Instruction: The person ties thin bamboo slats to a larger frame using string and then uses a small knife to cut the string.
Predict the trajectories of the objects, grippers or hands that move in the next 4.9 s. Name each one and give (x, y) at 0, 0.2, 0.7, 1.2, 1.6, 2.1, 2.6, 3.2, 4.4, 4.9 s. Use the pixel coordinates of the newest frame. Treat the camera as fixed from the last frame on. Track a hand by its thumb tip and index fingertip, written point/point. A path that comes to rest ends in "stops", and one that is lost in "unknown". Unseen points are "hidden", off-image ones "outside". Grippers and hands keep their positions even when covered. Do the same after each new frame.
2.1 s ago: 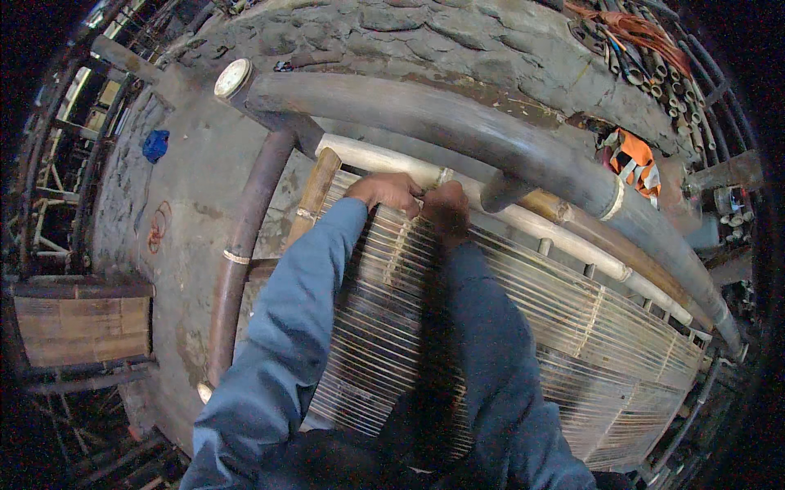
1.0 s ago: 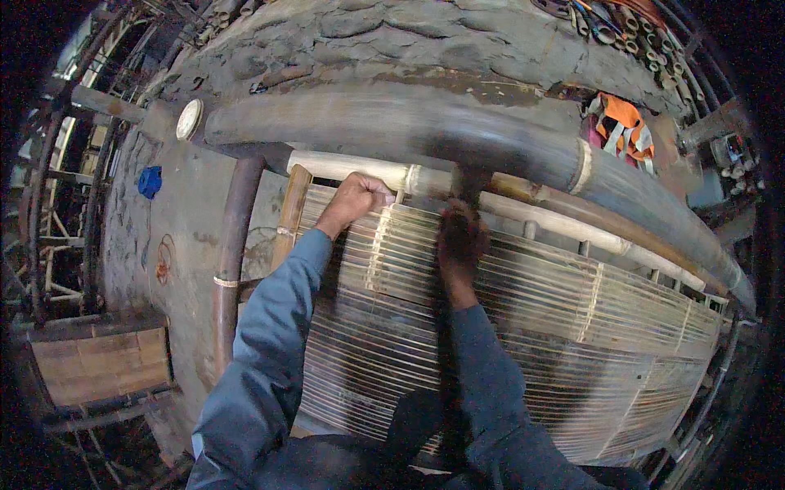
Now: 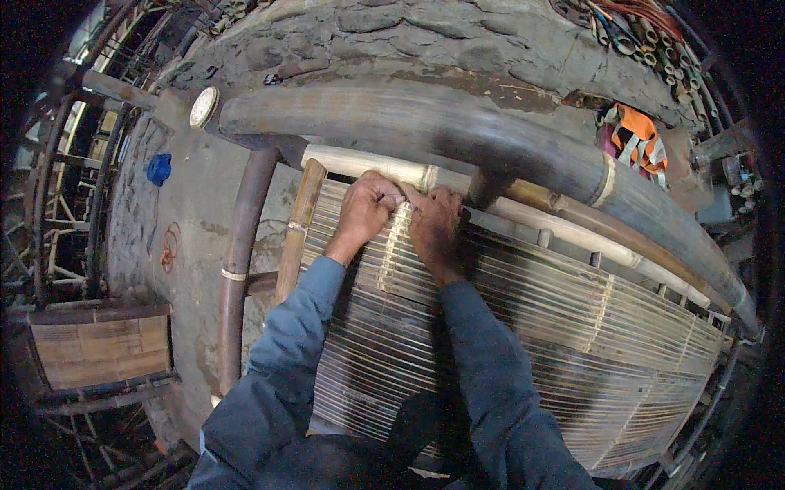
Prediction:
long thin bamboo slat: hidden hidden hidden hidden hidden hidden hidden (720, 321) (627, 289) (589, 271)
left hand: (396, 198)/(396, 196) (398, 195)/(397, 194) (433, 222)/(437, 208) (418, 293)/(418, 290) (442, 367)/(455, 343) (493, 297)/(504, 258) (456, 341)/(462, 307) (511, 436)/(510, 427) (500, 236)/(508, 241) (448, 211)/(454, 215)
right hand: (415, 206)/(410, 192) (412, 206)/(413, 198) (471, 223)/(467, 214) (493, 255)/(489, 249) (595, 350)/(596, 339) (615, 479)/(618, 469) (646, 408)/(641, 405) (737, 333)/(732, 327) (726, 345)/(722, 333) (682, 331)/(679, 332)

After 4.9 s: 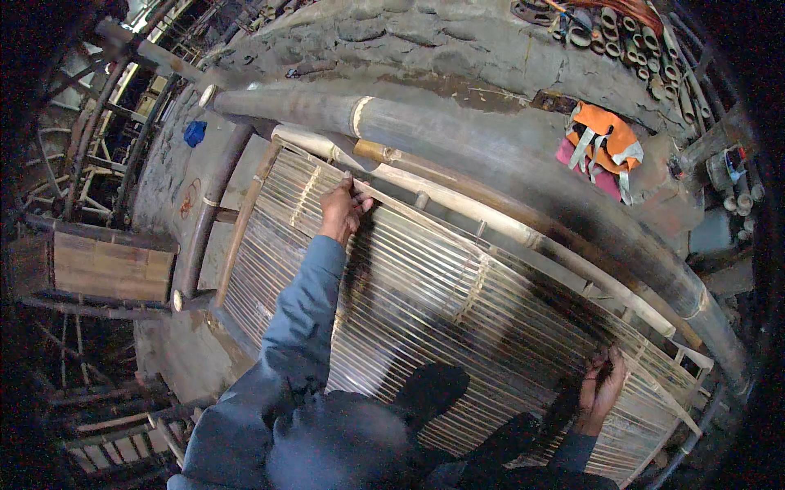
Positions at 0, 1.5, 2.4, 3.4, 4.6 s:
long thin bamboo slat: (478, 244) (618, 297) (614, 309) (538, 263) (538, 263)
left hand: (350, 175)/(358, 180) (489, 242)/(491, 226) (465, 239)/(462, 221) (514, 246)/(512, 244) (572, 370)/(586, 361)
right hand: (618, 350)/(615, 351) (677, 359)/(692, 357) (676, 362)/(687, 355) (597, 379)/(604, 377) (612, 446)/(607, 445)

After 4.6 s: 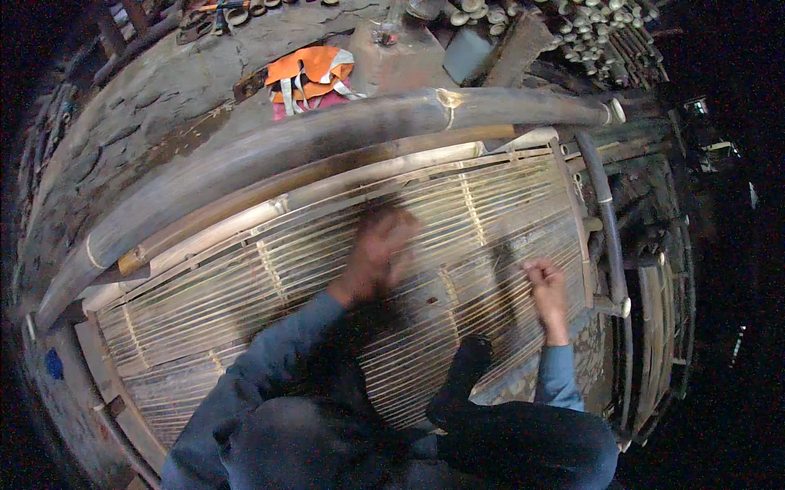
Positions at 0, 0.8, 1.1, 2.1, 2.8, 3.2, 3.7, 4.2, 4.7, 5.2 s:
thin orange string: hidden (312, 312) (362, 327) (378, 285) (365, 311) (266, 338) (346, 332) (403, 337) (377, 348) (383, 362)
left hand: (412, 258)/(416, 241) (247, 279)/(243, 278) (383, 346)/(382, 347) (317, 287)/(301, 290) (193, 268)/(202, 285) (57, 301)/(71, 294) (93, 316)/(97, 320) (97, 293)/(99, 298) (103, 291)/(104, 298) (108, 293)/(113, 285)
right hand: (525, 266)/(521, 269) (350, 321)/(347, 317) (319, 265)/(308, 285) (444, 286)/(436, 287) (599, 339)/(599, 343) (564, 331)/(565, 333) (610, 284)/(609, 286) (658, 278)/(657, 283) (622, 325)/(624, 333) (626, 347)/(628, 349)

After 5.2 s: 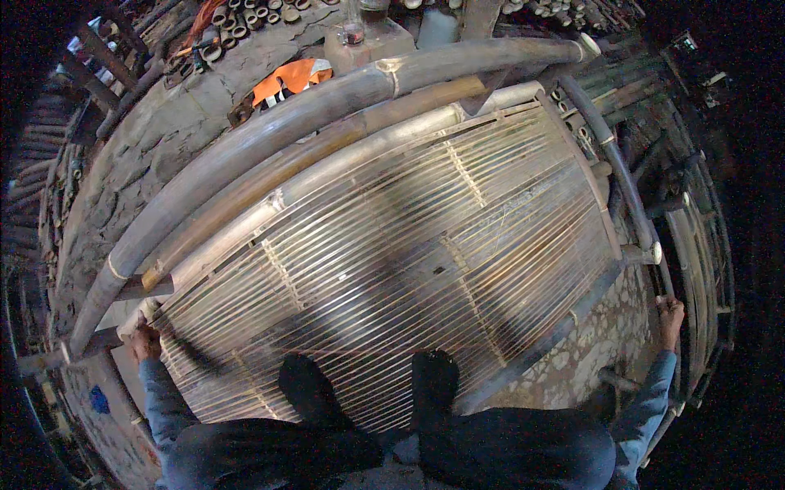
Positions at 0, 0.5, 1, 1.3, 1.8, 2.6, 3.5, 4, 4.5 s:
thin orange string: (392, 338) (390, 278) (337, 281) (339, 265) (356, 310) (375, 294) (378, 282) (369, 285) (349, 314)
left hand: (140, 317)/(145, 310) (270, 300)/(267, 277) (319, 295)/(326, 289) (242, 274)/(244, 279) (252, 328)/(254, 332) (224, 308)/(225, 312) (226, 312)/(227, 316) (231, 303)/(232, 305) (320, 311)/(319, 311)
right hand: (664, 296)/(667, 298) (401, 278)/(402, 275) (342, 279)/(346, 282) (455, 255)/(454, 256) (509, 263)/(515, 266) (564, 248)/(563, 252) (514, 236)/(529, 221) (525, 246)/(536, 232) (380, 321)/(377, 316)

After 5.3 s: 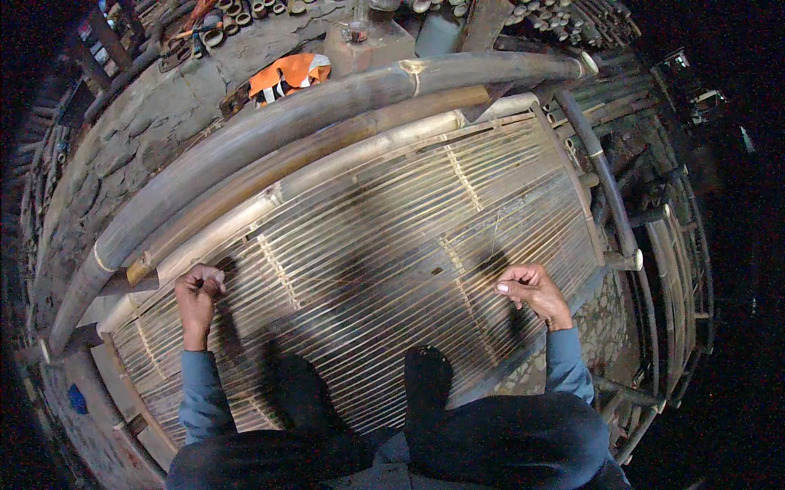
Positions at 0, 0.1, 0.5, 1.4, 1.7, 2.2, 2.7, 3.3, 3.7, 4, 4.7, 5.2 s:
thin orange string: (362, 284) (365, 287) (447, 261) (425, 275) (422, 294) (432, 300) (435, 246) (427, 229) (417, 221) (411, 206) (420, 204) (415, 209)
left hand: (215, 276)/(219, 279) (219, 283)/(224, 284) (276, 304)/(276, 298) (414, 289)/(417, 288) (426, 313)/(429, 313) (432, 326)/(432, 326) (390, 211)/(394, 203) (375, 178)/(377, 175) (385, 185)/(385, 181) (384, 186)/(381, 186) (410, 201)/(407, 201) (415, 210)/(413, 211)
right hand: (500, 287)/(500, 290) (513, 279)/(510, 287) (523, 246)/(447, 241) (441, 276)/(429, 271) (427, 293)/(417, 290) (435, 288)/(426, 286) (491, 279)/(486, 283) (488, 276)/(483, 281) (468, 245)/(463, 247) (442, 217)/(438, 218) (424, 207)/(422, 211) (418, 211)/(416, 214)

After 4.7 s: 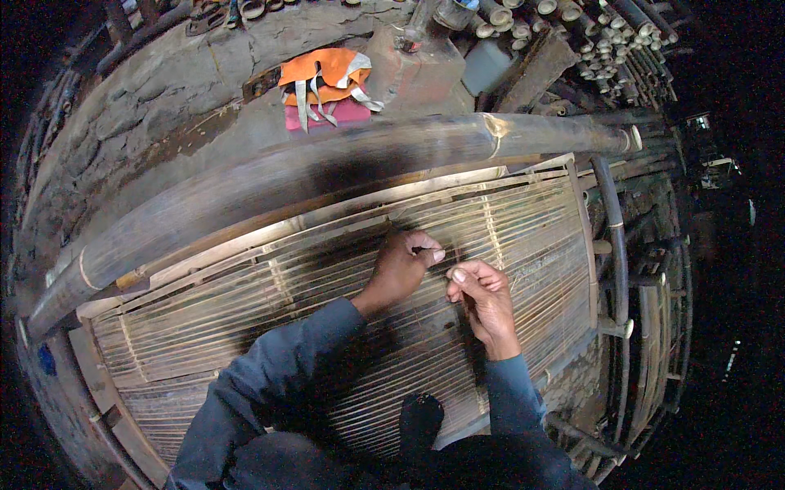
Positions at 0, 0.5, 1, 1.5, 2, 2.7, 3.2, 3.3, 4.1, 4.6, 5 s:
thin orange string: (453, 262) (445, 264) (442, 268) (438, 269) (441, 271) (431, 265) (435, 266) (436, 266) (408, 279) (403, 242) (402, 232)
left hand: (441, 255)/(436, 252) (444, 263)/(440, 262) (441, 262)/(442, 265) (439, 266)/(438, 267) (439, 270)/(439, 268) (434, 263)/(434, 262) (432, 272)/(431, 264) (432, 266)/(432, 265) (410, 274)/(404, 275) (396, 247)/(393, 233) (398, 240)/(394, 230)
right hand: (459, 271)/(455, 273) (450, 270)/(447, 272) (444, 273)/(440, 273) (443, 275)/(438, 271) (444, 270)/(438, 278) (444, 265)/(442, 252) (443, 265)/(443, 260) (444, 264)/(445, 260) (419, 286)/(416, 278) (404, 238)/(404, 237) (406, 232)/(405, 226)

